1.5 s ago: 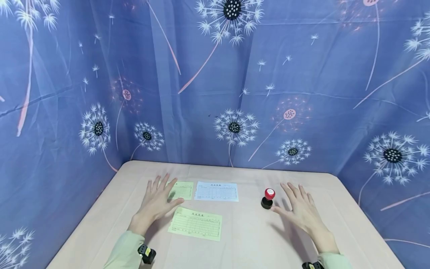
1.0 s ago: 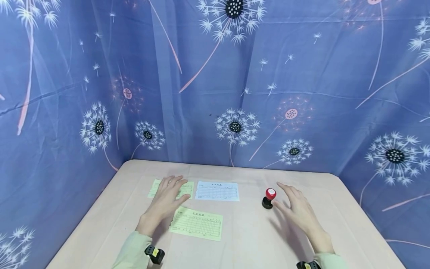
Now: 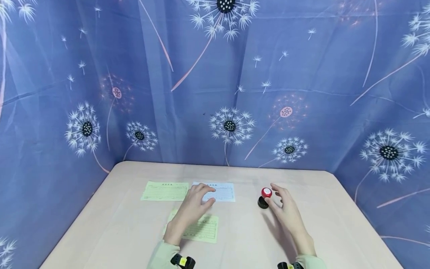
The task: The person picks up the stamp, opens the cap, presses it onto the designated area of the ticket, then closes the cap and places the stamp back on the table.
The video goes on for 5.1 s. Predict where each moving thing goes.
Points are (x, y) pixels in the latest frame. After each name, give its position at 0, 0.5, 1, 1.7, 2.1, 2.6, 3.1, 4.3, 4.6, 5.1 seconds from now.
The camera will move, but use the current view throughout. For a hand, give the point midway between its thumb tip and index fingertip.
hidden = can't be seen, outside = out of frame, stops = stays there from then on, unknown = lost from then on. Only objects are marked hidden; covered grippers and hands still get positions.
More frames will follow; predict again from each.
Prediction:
red and black stamp: (265, 197) (265, 196) (265, 197) (262, 196) (260, 194) (253, 194) (249, 194) (242, 196) stops
round black stamp cap: (263, 204) (263, 204) (263, 204) (258, 203) (254, 200) (246, 199) (241, 199) (234, 201) stops
left hand: (218, 195) (220, 198) (223, 198) (225, 199) (225, 199) (228, 201) (230, 202) (234, 202) stops
right hand: (271, 191) (267, 192) (266, 193) (266, 192) (265, 190) (259, 191) (256, 191) (249, 194) stops

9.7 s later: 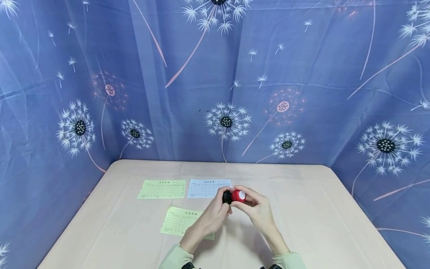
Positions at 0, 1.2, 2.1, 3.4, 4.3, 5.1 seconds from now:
red and black stamp: (234, 196) (239, 194) (242, 194) (246, 191) (253, 189) (255, 189)
round black stamp cap: (226, 197) (229, 198) (229, 198) (228, 196) (229, 199) (238, 202)
left hand: (232, 198) (235, 196) (236, 197) (233, 196) (234, 200) (244, 203)
right hand: (237, 195) (244, 191) (246, 190) (251, 188) (258, 184) (259, 184)

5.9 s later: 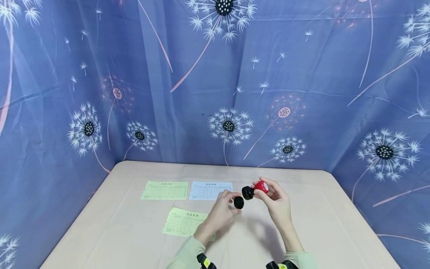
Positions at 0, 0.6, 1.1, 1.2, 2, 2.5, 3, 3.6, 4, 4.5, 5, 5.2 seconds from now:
red and black stamp: (255, 190) (260, 191) (260, 192) (260, 192) (261, 193) (260, 195) (259, 196) (260, 197) (258, 198) (256, 198) (252, 194) (251, 194)
round black stamp cap: (239, 203) (243, 202) (247, 208) (247, 209) (250, 213) stops
left hand: (244, 203) (247, 203) (251, 209) (252, 209) (252, 212) (249, 210) (235, 207) (208, 208) (188, 211) (182, 218) stops
right hand: (260, 186) (264, 187) (265, 188) (265, 188) (265, 189) (265, 190) (263, 191) (265, 193) (263, 193) (261, 193) (256, 189) (255, 189)

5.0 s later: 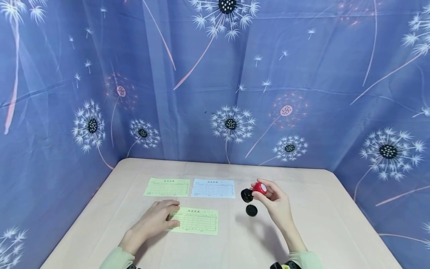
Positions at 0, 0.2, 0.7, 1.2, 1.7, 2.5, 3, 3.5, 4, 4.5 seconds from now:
red and black stamp: (254, 192) (252, 192) (247, 192) (237, 194) (232, 197) (220, 202) (213, 204) (211, 206) (208, 209) (208, 214)
right hand: (257, 187) (256, 187) (250, 186) (240, 189) (233, 192) (219, 198) (213, 200) (210, 202) (205, 206) (204, 211)

